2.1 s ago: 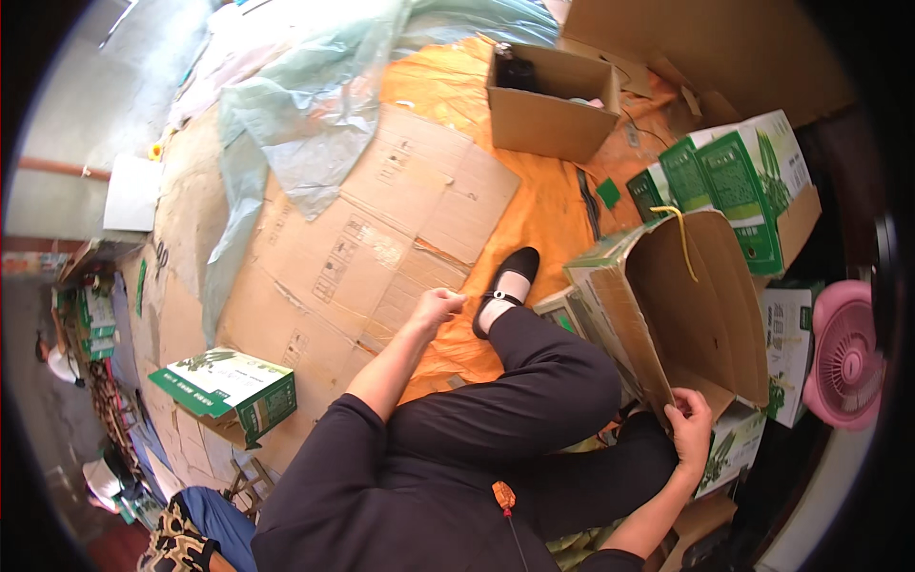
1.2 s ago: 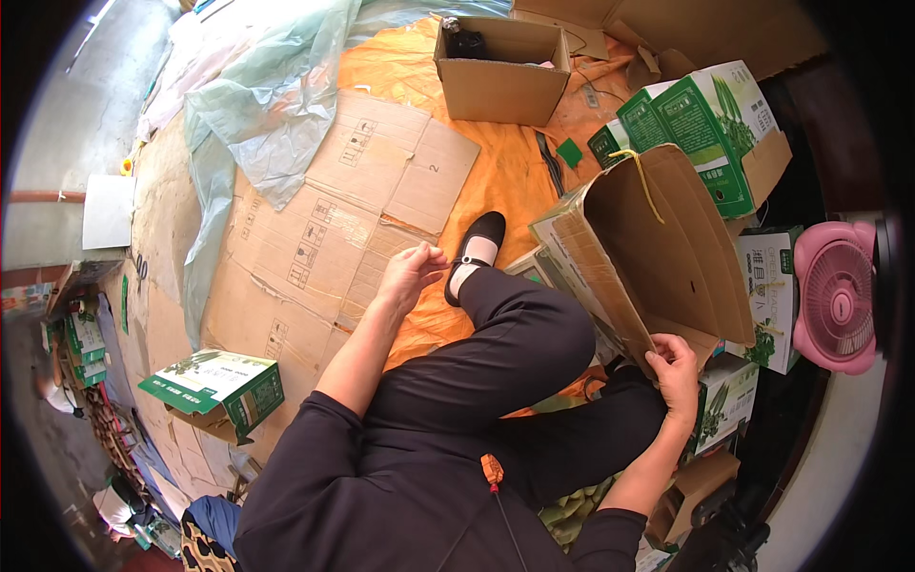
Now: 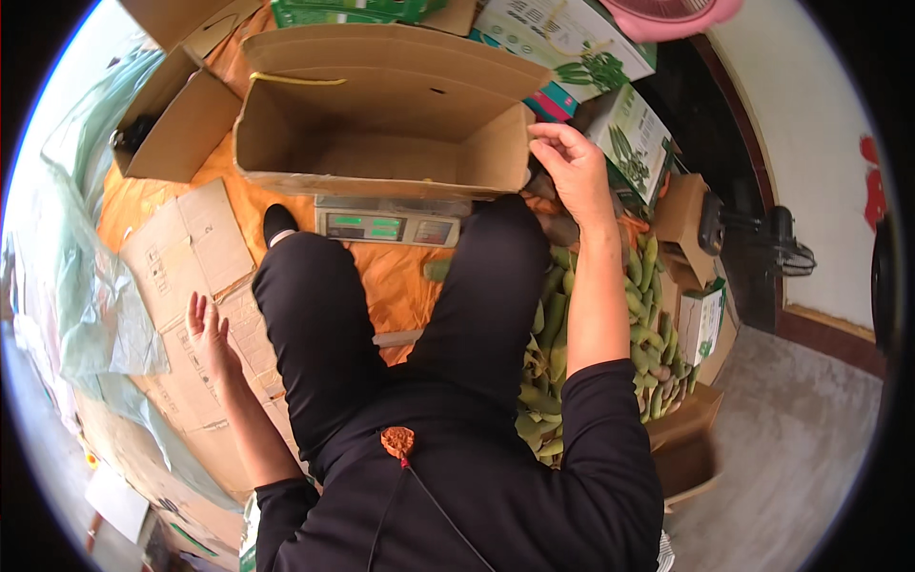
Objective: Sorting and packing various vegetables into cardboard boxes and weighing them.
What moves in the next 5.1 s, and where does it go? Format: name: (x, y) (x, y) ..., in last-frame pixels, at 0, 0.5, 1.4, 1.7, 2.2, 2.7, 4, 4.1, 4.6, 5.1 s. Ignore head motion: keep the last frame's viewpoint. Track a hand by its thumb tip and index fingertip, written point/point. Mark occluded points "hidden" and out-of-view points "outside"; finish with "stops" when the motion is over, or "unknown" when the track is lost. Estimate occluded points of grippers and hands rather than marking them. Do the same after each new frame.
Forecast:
long cardboard box with yellow cord handles: (383, 126) (383, 126) (383, 126) (397, 119) (389, 119) (393, 138) (406, 129) (405, 129) (412, 129) (402, 128)
green radish: hidden hidden hidden hidden (636, 215) (389, 144) hidden hidden hidden (412, 182)
left hand: (208, 306)/(193, 294) (211, 214)/(197, 176) (319, 203)/(328, 164) (343, 186)/(346, 182) (337, 188)/(345, 188) (356, 195)/(361, 195) (370, 192)/(367, 193) (371, 194)/(368, 194) (373, 200)/(376, 196) (353, 207)/(361, 186)
right hand: (531, 147)/(528, 134) (526, 269)/(525, 266) (506, 222)/(501, 222) (553, 251)/(549, 250) (697, 206)/(684, 214) (472, 82)/(474, 96) (557, 85)/(547, 74) (571, 133)/(566, 128) (460, 194)/(458, 187) (475, 312)/(477, 306)

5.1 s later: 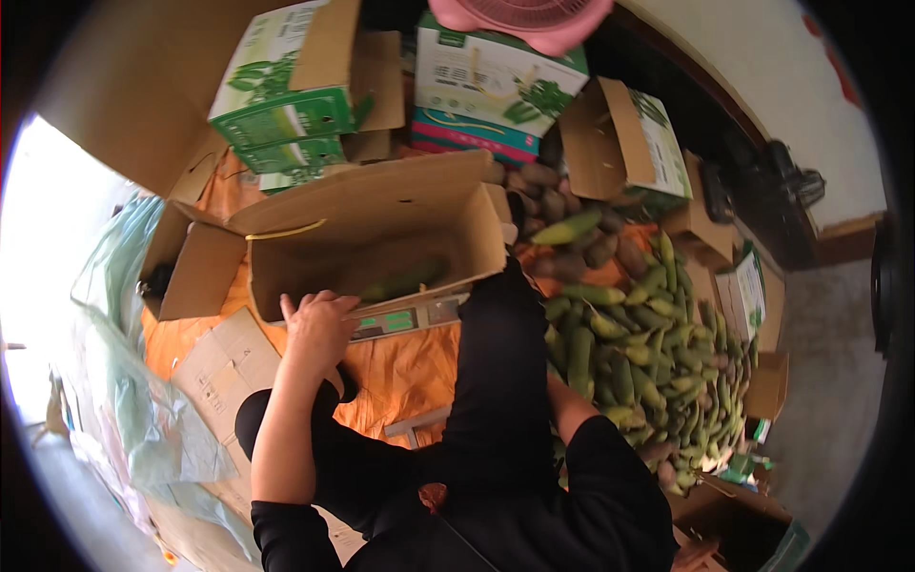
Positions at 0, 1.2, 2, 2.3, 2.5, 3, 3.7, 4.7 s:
green radish: hidden hidden hidden hidden (594, 369) (624, 204) hidden (408, 247)
right hand: (511, 375)/(511, 369) (527, 317)/(532, 316) (559, 319)/(553, 316) (573, 305)/(563, 301) (595, 306)/(589, 301) (704, 215)/(689, 197) (377, 259)/(370, 250) (576, 378)/(581, 375)

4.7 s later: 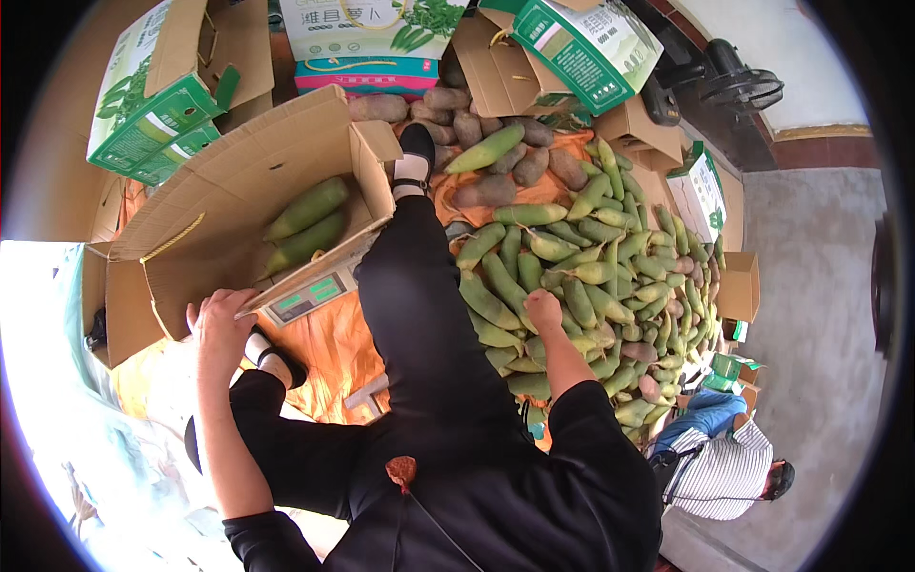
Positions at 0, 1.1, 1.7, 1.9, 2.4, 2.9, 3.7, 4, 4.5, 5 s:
green radish: (506, 286) (527, 254) (289, 209) (264, 236) (255, 249) stops
green radish: hidden hidden hidden hidden hidden hidden (605, 263) (585, 195) (279, 192) (263, 280)
left hand: (248, 319)/(250, 294) (221, 305)/(201, 280) (211, 317)/(174, 285) (213, 318)/(178, 288) (201, 321)/(173, 289) (191, 318)/(167, 292) (208, 315)/(177, 289) (209, 314)/(181, 288) (213, 311)/(188, 297) (202, 315)/(175, 290)
right hand: (527, 301)/(532, 298) (558, 285)/(556, 283) (331, 202)/(343, 194) (282, 236)/(296, 216) (380, 182)/(374, 172) (533, 264)/(534, 249) (626, 233)/(617, 232) (663, 174)/(650, 190) (244, 105)/(254, 145) (307, 153)/(301, 153)

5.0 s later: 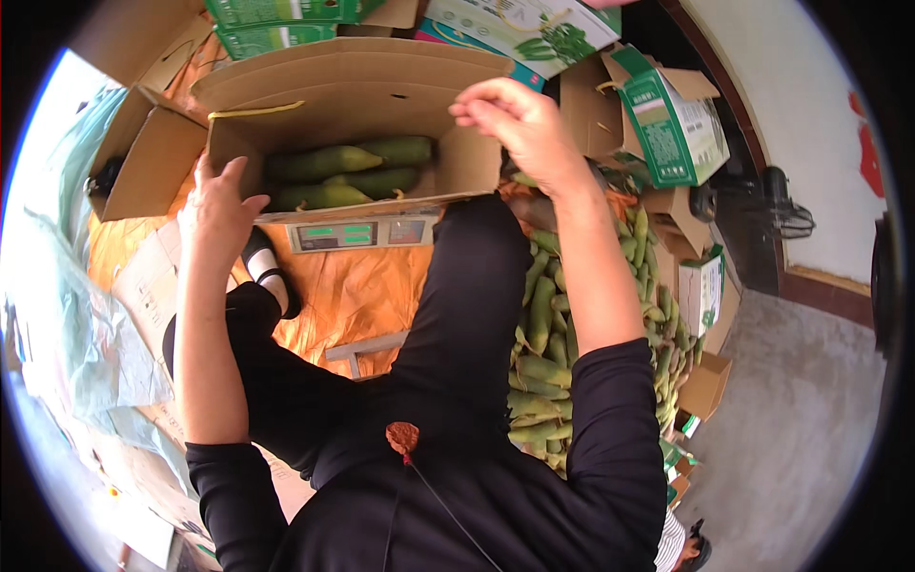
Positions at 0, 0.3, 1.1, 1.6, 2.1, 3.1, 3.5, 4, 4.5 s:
green radish: hidden hidden hidden (537, 313) (548, 311) (586, 162) (452, 136) (385, 184) (385, 184)
left hand: (254, 199)/(237, 160) (250, 193)/(235, 155) (237, 191)/(223, 149) (249, 200)/(229, 154) (266, 195)/(246, 153) (265, 212)/(243, 155) (265, 213)/(245, 158) (249, 205)/(232, 154) (240, 195)/(226, 152)
right hand: (474, 103)/(461, 100) (561, 220)/(556, 220) (510, 350)/(521, 340) (532, 340)/(534, 339) (529, 346)/(537, 353) (698, 186)/(675, 185) (469, 75)/(466, 94) (498, 99)/(490, 95) (508, 287)/(507, 288)

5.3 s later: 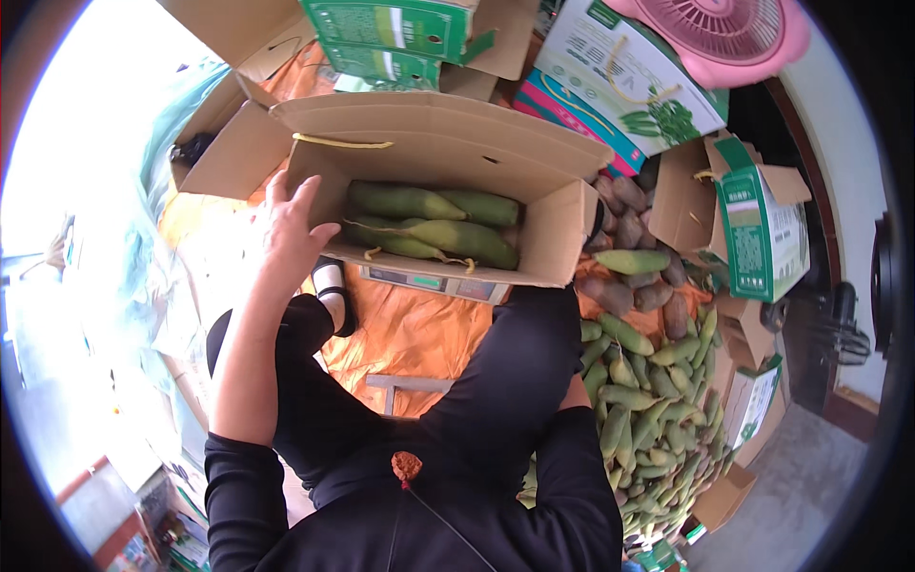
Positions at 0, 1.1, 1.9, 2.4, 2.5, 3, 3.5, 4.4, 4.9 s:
green radish: hidden (647, 341) (386, 202) stops
green radish: hidden hidden hidden hidden hidden hidden hidden (625, 368) (655, 347)
left hand: (324, 227)/(312, 177) (334, 233)/(318, 190) (331, 247)/(321, 186) (314, 229)/(306, 173) (313, 226)/(306, 171) (298, 208)/(287, 161) (315, 209)/(299, 158) stops
right hand: (559, 299)/(555, 302) (698, 332)/(683, 342) (435, 171)/(434, 178) (640, 269)/(636, 258) (630, 309)/(627, 302) (601, 360)/(606, 359) (609, 359)/(616, 352) (631, 359)/(627, 358) (704, 363)/(696, 360)

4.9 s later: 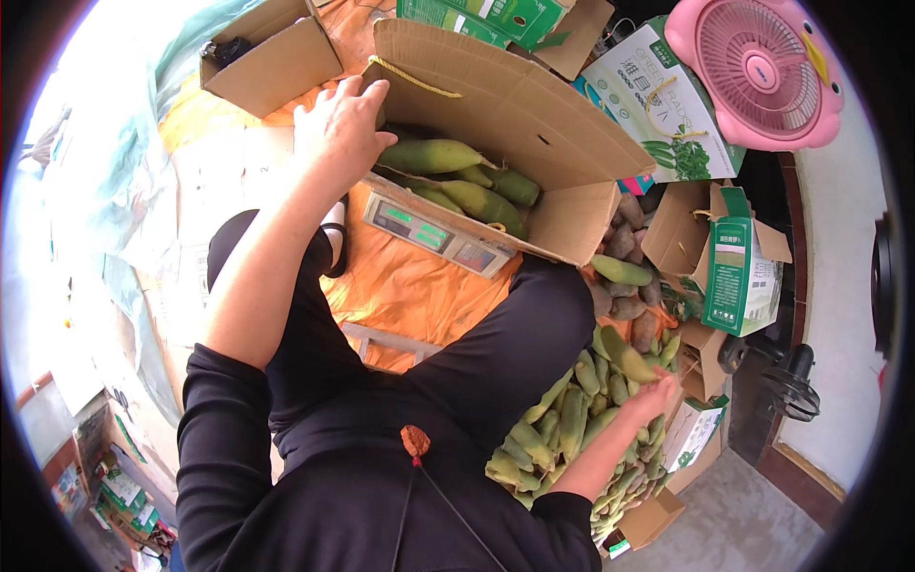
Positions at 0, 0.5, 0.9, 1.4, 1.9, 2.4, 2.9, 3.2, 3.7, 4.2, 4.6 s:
long cardboard box with yellow cord handles: (496, 150) (496, 150) (496, 150) (496, 150) (496, 150) (496, 150) (487, 142) (494, 143) (481, 144) (484, 145) (476, 143)
green radish: (626, 355) (653, 224) (520, 181) (500, 183) stops
right hand: (670, 377)/(663, 373) (769, 234)/(745, 229) (533, 132)/(531, 115) (628, 194)/(625, 180) (634, 212)/(632, 203) (609, 203)/(617, 212) (588, 200)/(599, 205) (594, 199)/(602, 198) (588, 195)/(597, 203) (589, 199)/(597, 212) (594, 194)/(603, 197)

